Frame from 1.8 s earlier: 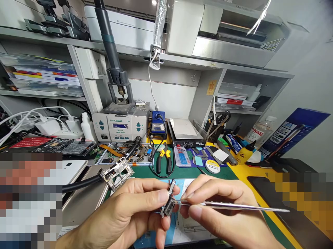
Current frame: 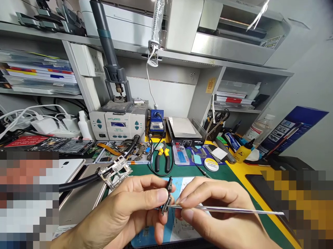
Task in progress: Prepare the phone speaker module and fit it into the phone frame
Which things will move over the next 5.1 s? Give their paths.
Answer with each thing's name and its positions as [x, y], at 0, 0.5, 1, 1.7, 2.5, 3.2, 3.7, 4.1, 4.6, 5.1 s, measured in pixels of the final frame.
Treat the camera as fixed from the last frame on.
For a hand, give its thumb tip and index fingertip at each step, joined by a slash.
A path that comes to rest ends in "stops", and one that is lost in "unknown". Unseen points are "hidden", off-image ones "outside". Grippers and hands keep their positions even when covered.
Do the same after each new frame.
small black speaker module: [167, 199] [167, 199] [167, 197] [164, 185] stops
long metal tweezers: [226, 210] [225, 210] [225, 208] [215, 221] [214, 225] [214, 225] [213, 222] [212, 218] [212, 221] [218, 219]
left hand: [169, 191]/[172, 191] [170, 190]/[173, 193] [169, 188]/[176, 190] [163, 183]/[172, 179] [165, 183]/[171, 181] [164, 182]/[168, 180] [164, 181]/[167, 177] [164, 181]/[167, 176] [163, 184]/[167, 180] [166, 185]/[168, 178]
right hand: [181, 209]/[181, 217] [182, 209]/[180, 216] [184, 210]/[182, 216] [192, 210]/[188, 209] [190, 207]/[186, 208] [193, 206]/[183, 207] [195, 205]/[186, 203] [192, 204]/[191, 197] [197, 207]/[191, 205] [195, 205]/[190, 202]

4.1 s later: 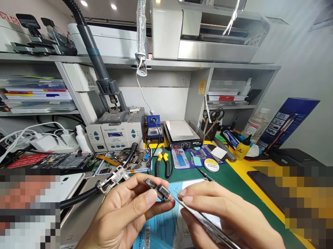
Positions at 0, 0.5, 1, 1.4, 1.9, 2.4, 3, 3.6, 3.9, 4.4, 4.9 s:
small black speaker module: [159, 190] [160, 192] [160, 192] [159, 191] [159, 188] [159, 193] [160, 196] [160, 198] [161, 200] [162, 200] [162, 204]
long metal tweezers: [207, 223] [207, 226] [212, 224] [210, 223] [205, 221] [215, 222] [221, 222] [222, 219] [222, 221] [222, 219] [223, 223]
left hand: [159, 188]/[161, 183] [159, 192]/[162, 187] [161, 192]/[162, 186] [159, 190]/[161, 183] [160, 184]/[163, 186] [157, 186]/[164, 181] [159, 188]/[167, 183] [159, 190]/[168, 185] [161, 190]/[168, 183] [160, 188]/[170, 182] [160, 191]/[172, 182]
right hand: [189, 210]/[183, 204] [193, 212]/[184, 212] [192, 211]/[183, 209] [190, 211]/[183, 210] [191, 212]/[189, 205] [184, 219]/[184, 208] [184, 218]/[182, 213] [182, 219]/[179, 212] [183, 222]/[179, 218] [185, 225]/[188, 220] [182, 225]/[180, 220]

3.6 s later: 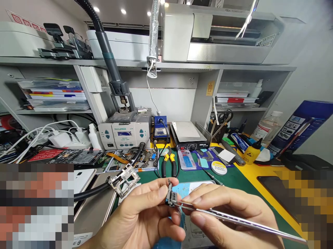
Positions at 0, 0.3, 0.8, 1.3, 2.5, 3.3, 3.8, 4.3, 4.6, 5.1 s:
small black speaker module: [171, 196] [171, 198] [172, 198] [173, 202] [175, 206] stops
left hand: [170, 188]/[179, 184] [171, 189]/[178, 183] [170, 187]/[180, 181] [171, 189]/[181, 182] [172, 195]/[180, 184] [174, 194]/[181, 182] [176, 198]/[181, 185] [175, 195]/[180, 183] [173, 198]/[181, 184] [174, 195]/[181, 182]
right hand: [193, 218]/[192, 210] [193, 221]/[193, 215] [196, 223]/[201, 217] [193, 223]/[193, 217] [194, 225]/[197, 222] [195, 225]/[202, 223] [196, 225]/[200, 226] [196, 226]/[201, 226] [196, 226]/[201, 230] [199, 226]/[203, 227]

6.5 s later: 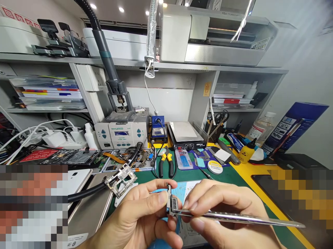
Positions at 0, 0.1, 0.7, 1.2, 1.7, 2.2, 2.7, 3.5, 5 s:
long metal tweezers: [234, 218] [233, 218] [233, 210] [240, 214] [237, 212] [237, 208] [238, 200] [230, 173] [213, 188]
left hand: [169, 190]/[177, 184] [169, 190]/[177, 184] [168, 191]/[176, 180] [172, 198]/[176, 178] [172, 197]/[175, 175] [171, 201]/[174, 178] [172, 198]/[177, 179] [170, 189]/[172, 190] [173, 184]/[171, 198]
right hand: [190, 222]/[193, 225] [189, 221]/[191, 224] [194, 218]/[197, 218] [193, 215]/[196, 214] [193, 209]/[194, 210] [196, 207]/[198, 212] [199, 196]/[203, 200] [203, 178]/[200, 169] [187, 201]/[185, 185]

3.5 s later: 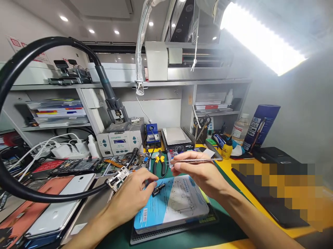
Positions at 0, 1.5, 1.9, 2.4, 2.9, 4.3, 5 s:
long metal tweezers: [195, 160] [184, 171] [184, 172] [184, 173] [185, 173] [182, 162] [179, 160]
left hand: [158, 180]/[161, 182] [157, 173]/[156, 183] [154, 177]/[148, 187] [156, 178]/[156, 186] [156, 180]/[154, 188] outside outside
right hand: [176, 165]/[176, 160] [165, 182]/[166, 173] [164, 184]/[167, 176] [164, 184]/[165, 174] [165, 182]/[166, 172] [177, 169]/[176, 157] [174, 165]/[175, 158]

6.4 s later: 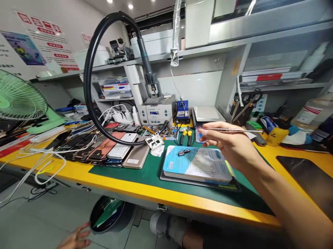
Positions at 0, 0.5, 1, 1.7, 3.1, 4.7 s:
small black speaker module: [184, 152] [184, 152] [184, 152] [182, 150] [185, 146] [176, 139]
long metal tweezers: [228, 130] [228, 129] [230, 129] [233, 126] [216, 158] [229, 153]
right hand: [202, 130]/[204, 127] [203, 130]/[204, 128] [203, 130]/[204, 126] [206, 126]/[207, 124] [190, 150]/[187, 147] [216, 133]/[217, 130]

